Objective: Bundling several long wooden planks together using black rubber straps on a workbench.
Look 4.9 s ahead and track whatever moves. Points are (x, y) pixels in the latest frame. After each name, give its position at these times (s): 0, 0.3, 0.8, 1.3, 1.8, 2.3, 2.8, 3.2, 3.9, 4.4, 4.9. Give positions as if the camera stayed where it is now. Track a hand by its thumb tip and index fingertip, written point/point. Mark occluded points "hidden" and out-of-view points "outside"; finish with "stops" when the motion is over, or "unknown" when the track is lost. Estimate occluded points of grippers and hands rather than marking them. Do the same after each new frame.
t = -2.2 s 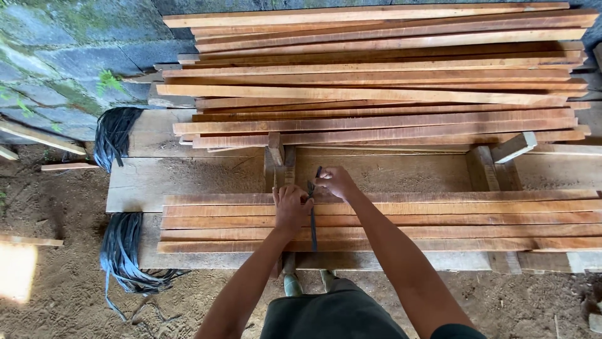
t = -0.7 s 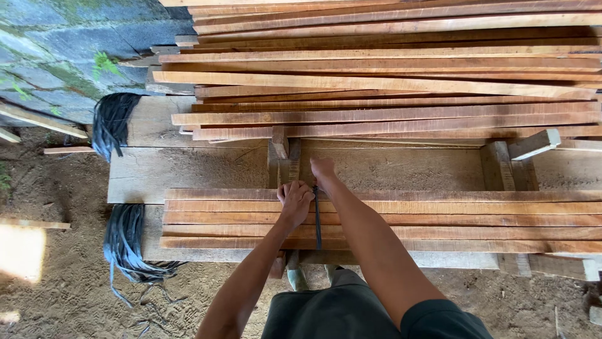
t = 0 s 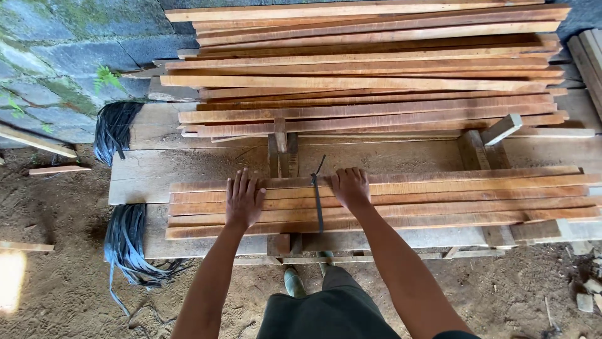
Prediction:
bundle of long wooden planks: (386, 202) (377, 202) (370, 201) (374, 199) (371, 193) (376, 200) (377, 199) (381, 195) (381, 191) stops
black rubber strap: hidden hidden hidden hidden hidden hidden hidden hidden (133, 226) (127, 226) (133, 213)
left hand: (264, 190)/(256, 174) (257, 197)/(252, 177) (253, 197)/(252, 181) (259, 205)/(250, 186) (260, 234)/(249, 205) (240, 253)/(249, 223) (237, 259)/(244, 236) (210, 239)/(213, 238) (145, 229)/(141, 230) (142, 224)/(144, 223) (142, 246)/(146, 243)
right hand: (330, 176)/(335, 175) (331, 191)/(340, 173) (335, 192)/(339, 176) (333, 202)/(344, 182) (321, 209)/(344, 192) (271, 208)/(289, 206) (278, 212)/(290, 212) (280, 210)/(291, 209) (281, 209)/(290, 206) (280, 209)/(290, 207) (266, 213)/(274, 211)

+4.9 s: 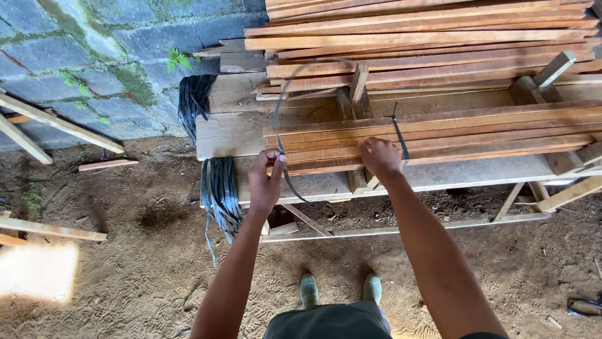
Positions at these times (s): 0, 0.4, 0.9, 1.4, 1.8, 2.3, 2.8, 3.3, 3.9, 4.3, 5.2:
black rubber strap: (277, 127) (343, 152) (373, 166) (424, 157) (457, 160) (476, 153) (488, 134) (501, 87) (502, 86) (499, 77) (533, 68)
left hand: (283, 156)/(284, 157) (338, 183)/(333, 182) (386, 170)/(392, 168) (381, 140)/(392, 138) (458, 153)/(452, 142) (440, 139)/(445, 138) (437, 123)/(442, 122) (448, 75)/(455, 78) (486, 80)/(489, 83) (478, 71)/(481, 73) (475, 69)/(477, 70)
right hand: (362, 146)/(365, 148) (334, 167)/(326, 166) (387, 177)/(389, 195) (461, 176)/(461, 189) (477, 172)/(474, 181) (523, 165)/(517, 174) (559, 146)/(552, 156) (563, 100)/(558, 112) (498, 92)/(499, 73) (512, 78)/(512, 74) (550, 70)/(547, 67)

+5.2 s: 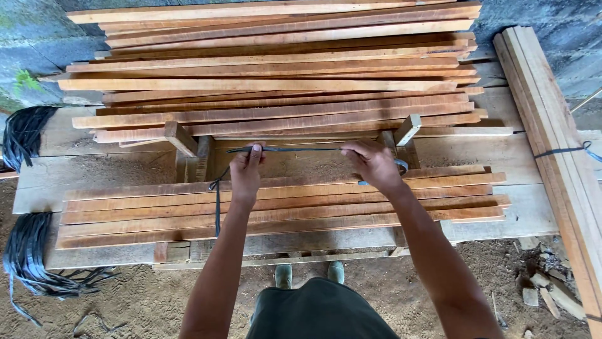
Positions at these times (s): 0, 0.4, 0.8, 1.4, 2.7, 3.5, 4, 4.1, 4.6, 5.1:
black rubber strap: (325, 149) (357, 161) (374, 170) (380, 166) (373, 170) (380, 170) (400, 176) (402, 180) (384, 191) (392, 198)
left hand: (257, 147)/(265, 146) (342, 225)/(332, 186) (334, 230)/(333, 190) (335, 226)/(340, 191) (366, 220)/(360, 216) (367, 216)/(362, 215) (362, 225)/(359, 226) (360, 227)/(362, 224) (373, 246)/(379, 241) (383, 247)/(388, 238)
right hand: (345, 152)/(338, 149) (357, 162)/(358, 160) (355, 163)/(358, 164) (355, 162)/(354, 161) (364, 166)/(375, 177) (366, 168)/(365, 173) (369, 158)/(375, 165) (372, 164)/(377, 168) (389, 217)/(389, 194) (399, 231)/(395, 212)

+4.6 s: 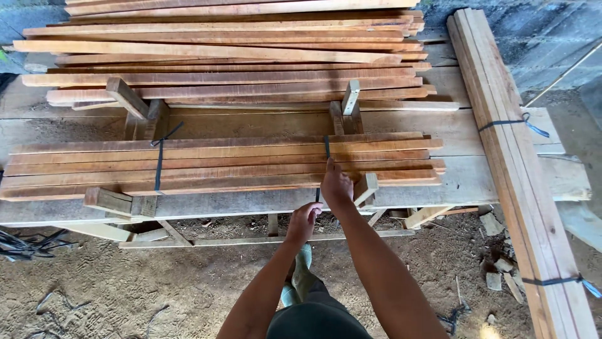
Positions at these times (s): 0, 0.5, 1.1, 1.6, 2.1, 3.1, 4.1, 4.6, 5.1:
black rubber strap: (327, 155) (330, 160) (326, 149) (322, 162) (321, 159) (316, 160) (313, 161) (313, 156) (330, 151)
left hand: (317, 209)/(323, 204) (323, 208)/(328, 201) (323, 166)/(332, 165) (320, 142)/(323, 135) (317, 138)/(322, 131) (320, 143)/(318, 144) (319, 143)/(326, 152) (317, 140)/(326, 144) (336, 145)/(339, 140)
right hand: (330, 180)/(332, 158) (334, 189)/(332, 172) (325, 124)/(321, 133) (332, 129)/(328, 128) (330, 132)/(326, 131) (327, 139)/(323, 135) (330, 134)/(327, 133) (326, 129)/(326, 126) (331, 105)/(331, 102)

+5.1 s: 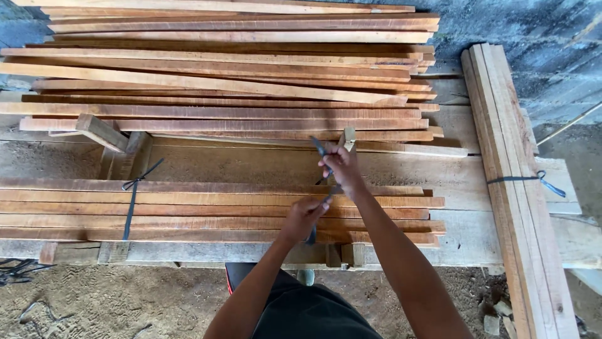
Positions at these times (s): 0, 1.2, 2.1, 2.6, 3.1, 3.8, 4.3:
black rubber strap: (319, 209) (307, 213) (308, 207) (303, 206) (309, 205) stops
left hand: (326, 205)/(329, 197) (311, 197)/(310, 204) (307, 184)/(314, 189) (304, 178)/(310, 182) (298, 184)/(304, 187) (308, 184)/(310, 183) (304, 196)/(306, 195)
right hand: (323, 156)/(325, 152) (319, 196)/(318, 198) (322, 194)/(318, 190) (311, 175)/(314, 179) (324, 163)/(327, 165) (315, 179)/(318, 177) (323, 167)/(325, 175)

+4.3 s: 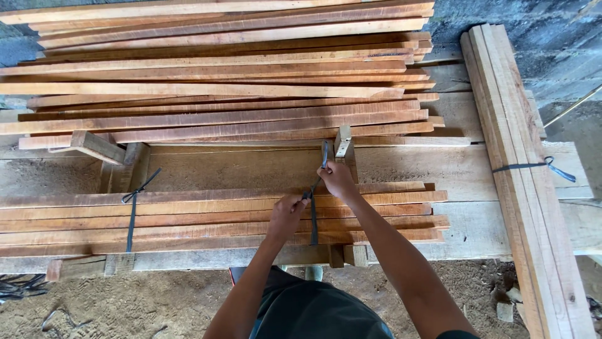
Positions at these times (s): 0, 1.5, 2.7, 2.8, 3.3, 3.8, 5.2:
left hand: (303, 199)/(305, 198) (309, 204)/(314, 210) (304, 203)/(311, 207) (306, 203)/(311, 208) (298, 199)/(307, 206) (303, 204)/(309, 208) (295, 194)/(302, 205)
right hand: (322, 169)/(324, 176) (301, 157)/(304, 168) (294, 161)/(297, 171) (295, 159)/(298, 171) (301, 155)/(300, 167) (298, 161)/(299, 171) (297, 159)/(299, 169)

